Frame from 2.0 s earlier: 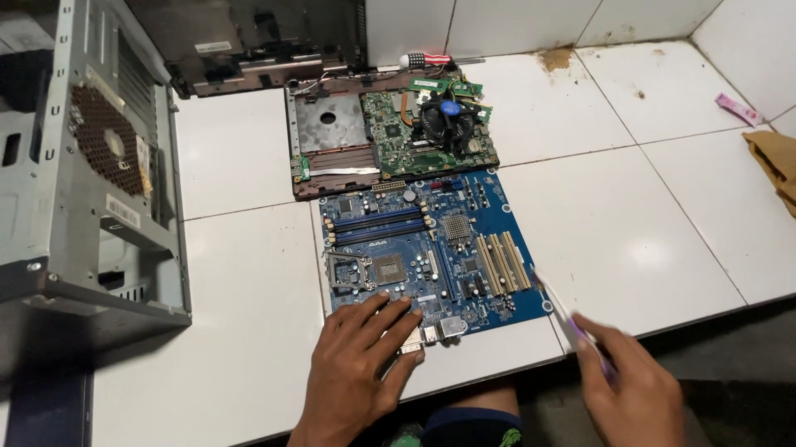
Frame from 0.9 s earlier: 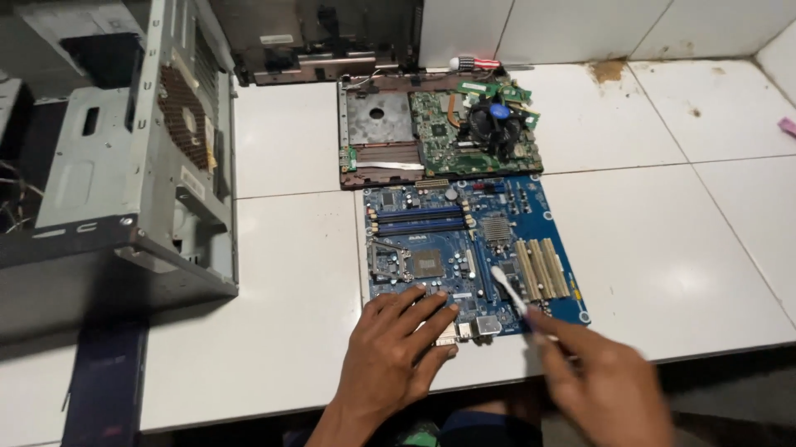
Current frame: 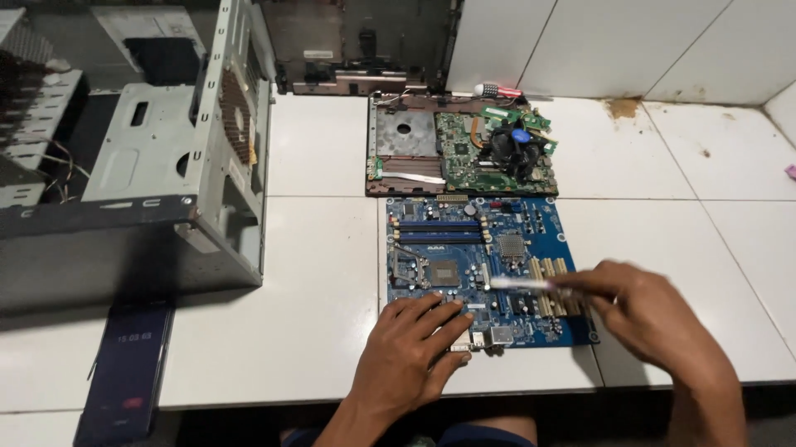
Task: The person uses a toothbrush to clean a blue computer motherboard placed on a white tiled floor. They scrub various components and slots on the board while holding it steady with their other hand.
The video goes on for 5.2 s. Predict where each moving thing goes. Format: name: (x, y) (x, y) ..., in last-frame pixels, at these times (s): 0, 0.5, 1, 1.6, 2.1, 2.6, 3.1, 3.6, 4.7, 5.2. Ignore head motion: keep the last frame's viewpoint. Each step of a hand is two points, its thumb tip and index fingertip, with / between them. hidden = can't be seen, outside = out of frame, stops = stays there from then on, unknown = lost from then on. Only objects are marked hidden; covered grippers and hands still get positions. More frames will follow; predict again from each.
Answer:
blue computer motherboard: (483, 269) (483, 269) (483, 275) (477, 271) (462, 258) (453, 244) stops
white and purple toothbrush: (547, 286) (499, 287) (560, 244) (632, 300) (546, 326) (542, 328) (494, 333) (458, 336) (463, 350) (427, 368)
left hand: (467, 353)/(471, 318) (469, 353)/(472, 318) (452, 358)/(460, 331) (320, 276)/(385, 248) (363, 247)/(388, 206) (354, 227)/(388, 191) (422, 322)/(404, 280) (417, 312)/(398, 273) (390, 329)/(385, 281) (391, 334)/(377, 286)
right hand: (578, 297)/(548, 280) (526, 292)/(497, 282) (561, 259)/(573, 247) (559, 305)/(558, 292) (509, 344)/(488, 379) (516, 357)/(503, 346) (509, 384)/(501, 333) (453, 361)/(469, 384) (466, 408)/(460, 356) (444, 412)/(430, 364)

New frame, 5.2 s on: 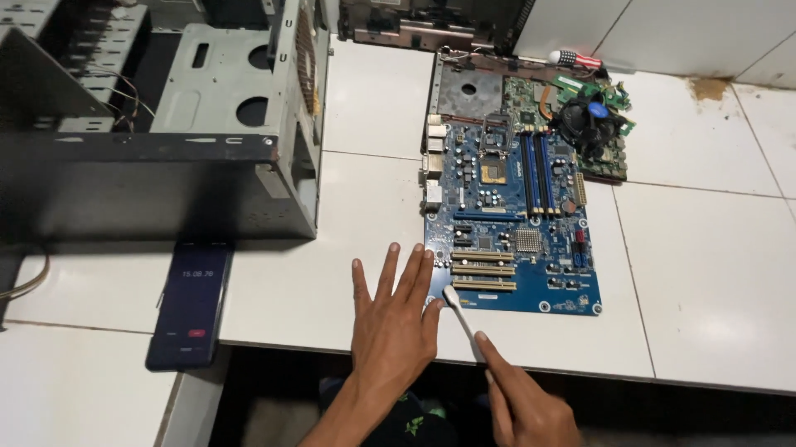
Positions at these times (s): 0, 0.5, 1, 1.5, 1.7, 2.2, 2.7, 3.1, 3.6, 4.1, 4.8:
white and purple toothbrush: (475, 339) (510, 322) (452, 297) (448, 294) (441, 297) (511, 245) (518, 227) (532, 240) (535, 227) (508, 234) (566, 265)
right hand: (488, 383)/(480, 336) (546, 363)/(520, 314) (445, 348)/(450, 293) (434, 317)/(443, 284) (429, 333)/(440, 293) (546, 262)/(514, 239) (553, 250)/(526, 223) (567, 255)/(538, 237) (575, 255)/(543, 227) (548, 262)/(516, 229) (611, 302)/(580, 264)

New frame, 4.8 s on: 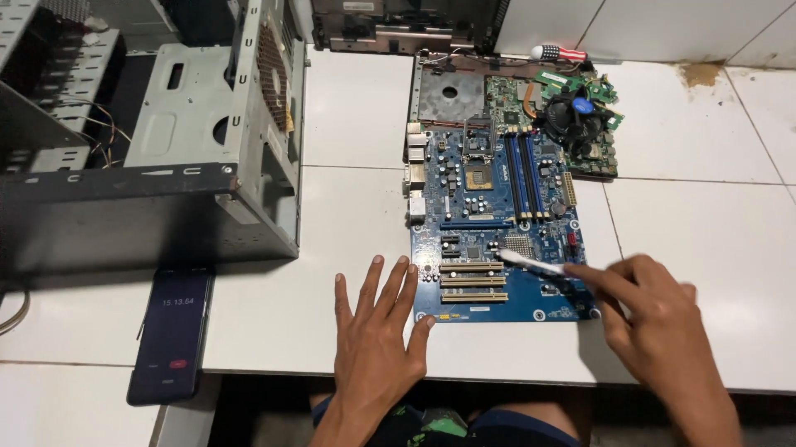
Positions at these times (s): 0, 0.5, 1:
white and purple toothbrush: (557, 269) (551, 304) (528, 277)
left hand: (431, 315)/(415, 267) (445, 318)/(427, 260) (470, 311)/(451, 250)
right hand: (606, 306)/(571, 268) (564, 336)/(561, 313) (520, 328)/(532, 284)

